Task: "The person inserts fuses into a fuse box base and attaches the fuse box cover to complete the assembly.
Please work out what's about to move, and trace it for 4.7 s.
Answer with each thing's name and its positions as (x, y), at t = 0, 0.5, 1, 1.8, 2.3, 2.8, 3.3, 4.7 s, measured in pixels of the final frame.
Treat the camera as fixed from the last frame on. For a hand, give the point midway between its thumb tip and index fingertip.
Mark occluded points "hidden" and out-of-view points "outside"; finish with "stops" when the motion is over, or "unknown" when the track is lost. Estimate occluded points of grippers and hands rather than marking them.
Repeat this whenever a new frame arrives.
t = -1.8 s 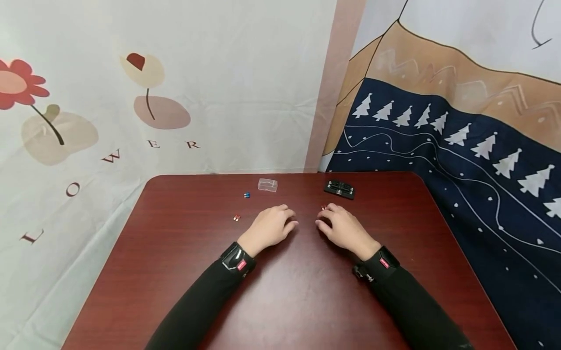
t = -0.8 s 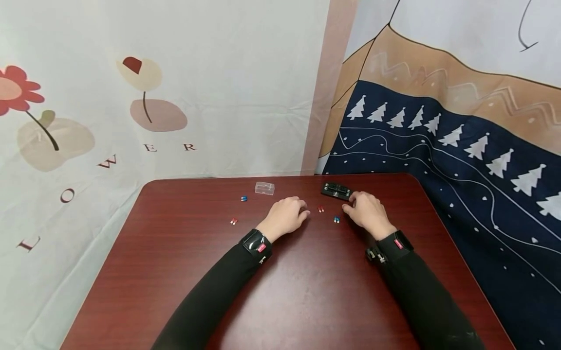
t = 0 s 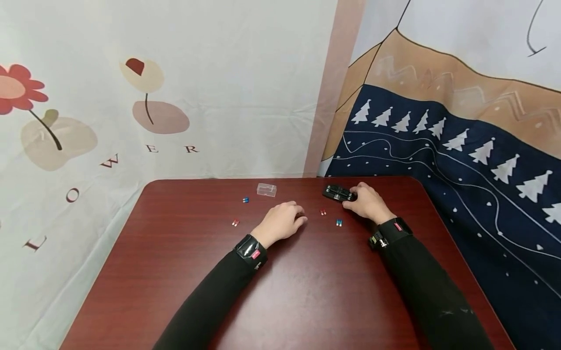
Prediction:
black fuse box base: (339, 193) (330, 194) (320, 199) (292, 220) stops
left hand: (307, 218) (315, 197) (314, 200) (284, 222) stops
right hand: (350, 197) (339, 197) (331, 202) (302, 221) (301, 224) (301, 224) (320, 212) (341, 220)

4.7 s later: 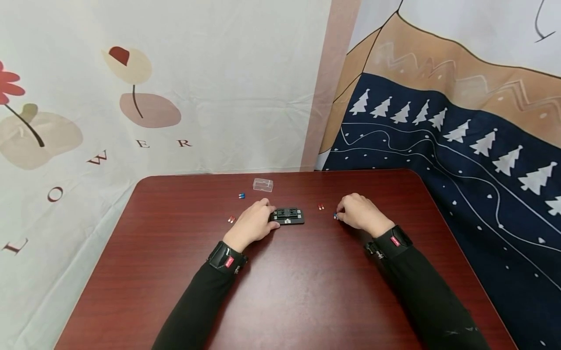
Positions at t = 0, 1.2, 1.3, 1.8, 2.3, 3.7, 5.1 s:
blue blade fuse: (336, 216) (302, 203) (299, 204) (293, 206) (292, 208) hidden (292, 210)
right hand: (339, 215) (306, 205) (303, 205) (296, 207) (294, 207) (293, 208) (308, 199)

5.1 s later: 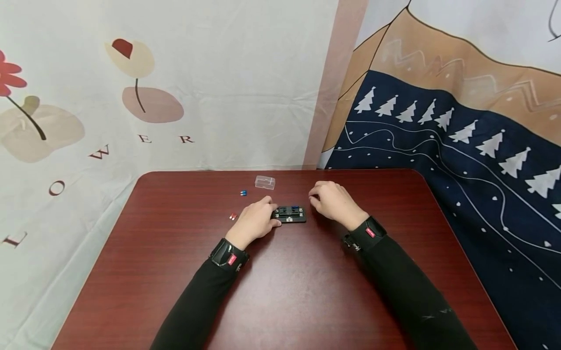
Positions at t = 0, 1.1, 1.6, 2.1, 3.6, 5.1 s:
red blade fuse: hidden (323, 206) (323, 206) (321, 206) (318, 201) (295, 207)
right hand: (311, 198) (324, 202) (324, 202) (324, 202) (320, 202) (298, 212)

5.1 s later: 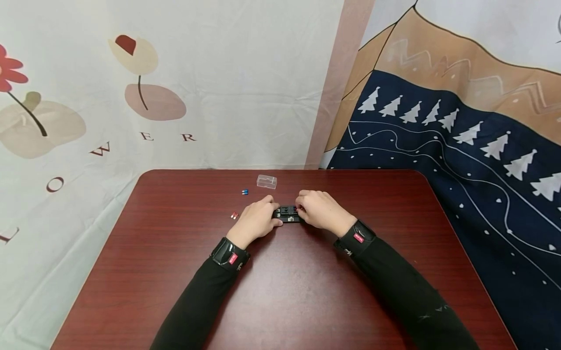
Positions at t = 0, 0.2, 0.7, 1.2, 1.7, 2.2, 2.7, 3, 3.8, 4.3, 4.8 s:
left hand: (283, 216) (283, 216) (283, 215) (283, 216) (283, 216) (283, 216) (283, 215) (283, 215) (283, 215) (279, 213) (249, 199)

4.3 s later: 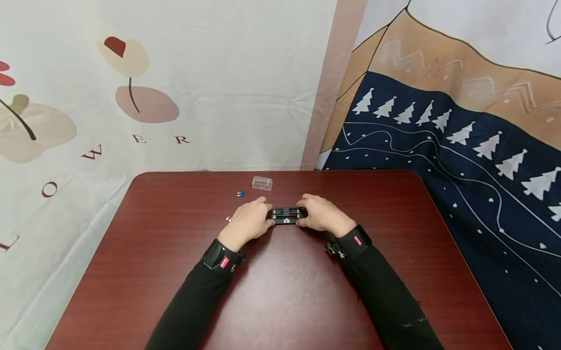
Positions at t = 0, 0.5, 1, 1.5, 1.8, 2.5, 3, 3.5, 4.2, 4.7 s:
red blade fuse: (229, 218) (230, 218) (231, 218) (232, 218) (234, 217) (235, 217) (238, 215) (241, 211) (267, 205) (276, 204)
left hand: (275, 215) (244, 201) (230, 213) (231, 217) (232, 217) (232, 215) (234, 216) (238, 213) (264, 207) (273, 206)

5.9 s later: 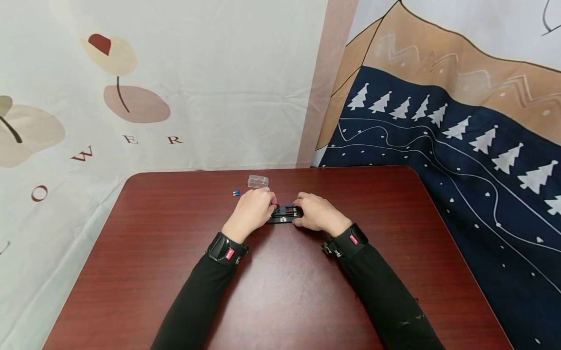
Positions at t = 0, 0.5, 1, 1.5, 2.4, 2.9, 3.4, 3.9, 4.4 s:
left hand: (275, 207) (275, 207) (276, 207) (279, 207) (278, 207) (277, 208) (276, 207) (254, 189) (236, 186)

